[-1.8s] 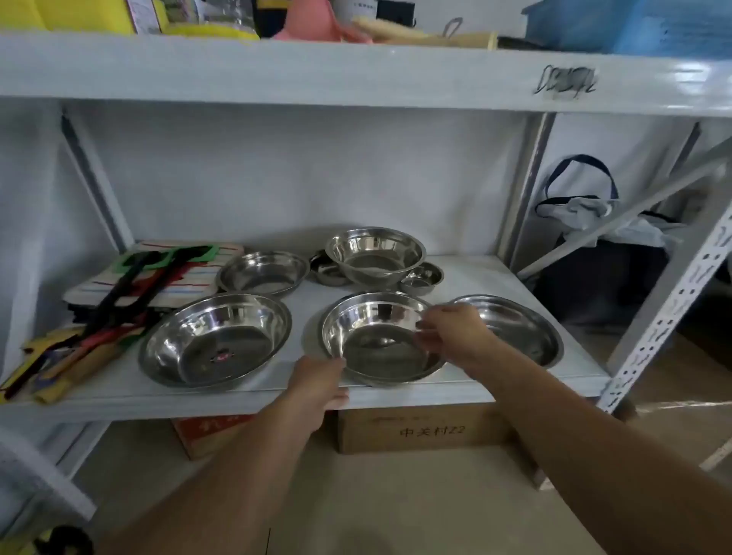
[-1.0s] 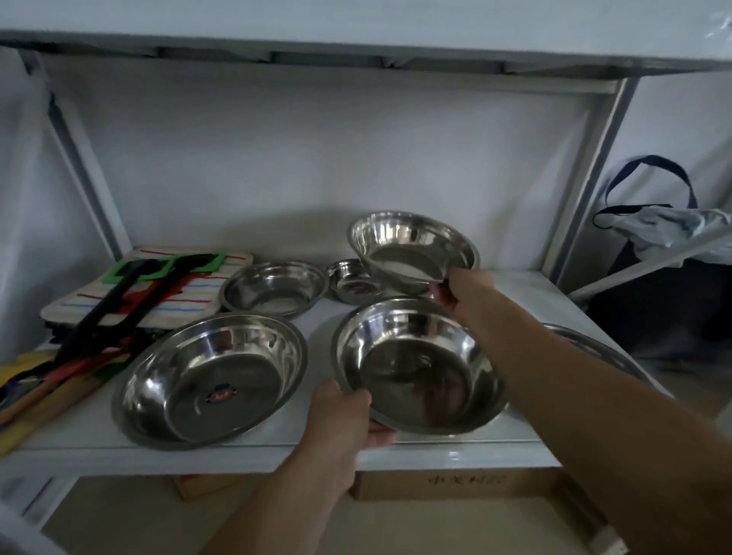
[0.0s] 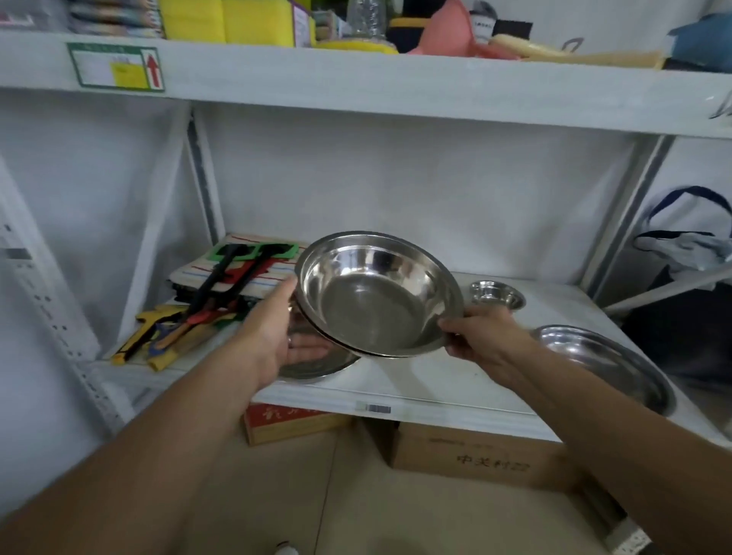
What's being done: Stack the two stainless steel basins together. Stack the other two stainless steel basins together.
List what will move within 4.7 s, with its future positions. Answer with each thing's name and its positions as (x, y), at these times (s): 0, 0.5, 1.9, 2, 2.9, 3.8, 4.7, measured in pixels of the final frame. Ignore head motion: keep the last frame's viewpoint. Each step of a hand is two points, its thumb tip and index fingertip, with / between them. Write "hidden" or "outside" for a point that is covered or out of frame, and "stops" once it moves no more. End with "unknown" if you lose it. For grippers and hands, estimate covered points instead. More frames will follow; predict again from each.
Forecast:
large steel basin: (375, 300) (304, 339) hidden hidden hidden hidden hidden
large shiny steel basin: (379, 293) (304, 331) stops
medium shallow steel basin: (341, 276) (341, 276) (365, 239) (366, 236) (534, 293) (450, 355) (444, 347)
shallow steel basin with white label: (600, 368) (600, 368) (600, 368) (600, 368) (549, 352) (451, 360) (451, 347)
left hand: (300, 279)/(315, 290) (253, 339)/(258, 340) unknown
right hand: (441, 327)/(438, 326) (358, 332)/(365, 345) (481, 369)/(477, 359) (488, 369)/(482, 361) (569, 393)/(556, 393) (508, 376)/(496, 388) (525, 348)/(517, 355)

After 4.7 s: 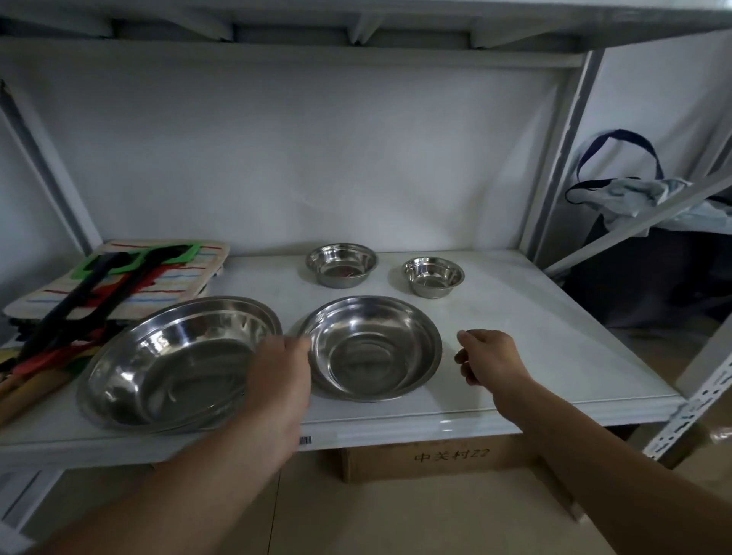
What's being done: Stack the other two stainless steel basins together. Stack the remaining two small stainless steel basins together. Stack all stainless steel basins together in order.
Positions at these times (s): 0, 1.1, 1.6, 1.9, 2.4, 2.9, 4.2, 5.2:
large steel basin with sticker: (181, 368) (181, 368) (181, 368) (181, 368) (181, 368) (181, 368) (181, 368) (343, 345)
large shiny steel basin: (181, 363) (181, 363) (181, 363) (181, 363) (181, 363) (181, 363) (181, 363) (342, 342)
medium shallow steel basin: (368, 347) (368, 347) (368, 347) (368, 347) (368, 347) (368, 347) (180, 363) (343, 342)
small steel basin with red sticker: (341, 264) (383, 242) (507, 326) (497, 343) stops
smallest steel basin: (432, 276) (481, 268) (610, 338) (604, 346) (598, 346) stops
left hand: (309, 342)/(315, 357) (365, 263)/(371, 268) (482, 350)/(477, 348) (478, 369)/(475, 368) (465, 412)/(472, 426) (306, 374)/(309, 385) (99, 393)/(98, 406) (268, 359)/(272, 356)
right hand: (463, 334)/(454, 344) (505, 292)/(493, 289) (646, 369)/(633, 368) (644, 382)/(628, 376) (587, 423)/(576, 425) (430, 376)/(426, 382) (257, 359)/(262, 353) (418, 354)/(415, 361)

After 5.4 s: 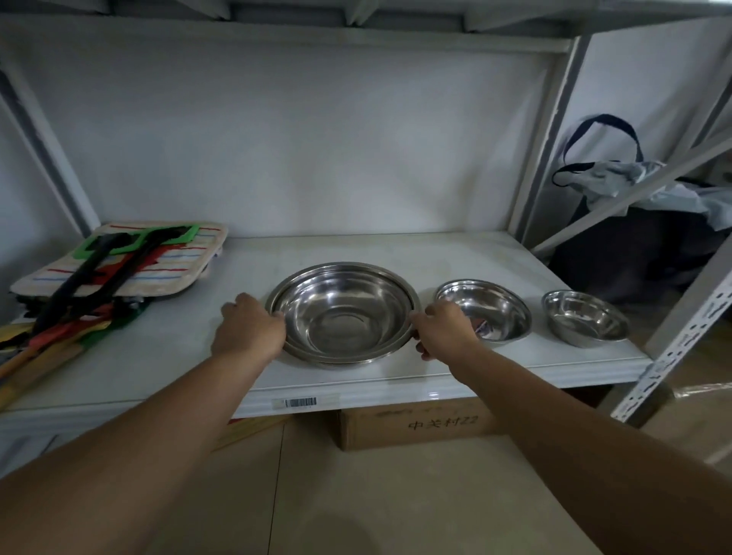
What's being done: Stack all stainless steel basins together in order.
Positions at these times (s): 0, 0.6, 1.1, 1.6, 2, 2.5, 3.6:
small steel basin with red sticker: (484, 311) (482, 313) (478, 277) (337, 309) (341, 312) (341, 313) (345, 318)
smallest steel basin: (584, 318) (577, 319) (570, 297) (447, 257) (347, 302) (344, 311) (347, 318)
left hand: (273, 315)/(255, 313) (463, 326)/(466, 340) (446, 289)/(448, 293) (302, 317)/(305, 316) (285, 322)/(293, 328) (272, 305)/(264, 318) (312, 317)/(282, 306)
right hand: (419, 317)/(418, 331) (591, 340)/(589, 341) (590, 325)/(590, 319) (468, 287)/(462, 288) (383, 300)/(381, 299) (410, 290)/(416, 294) (372, 309)/(395, 291)

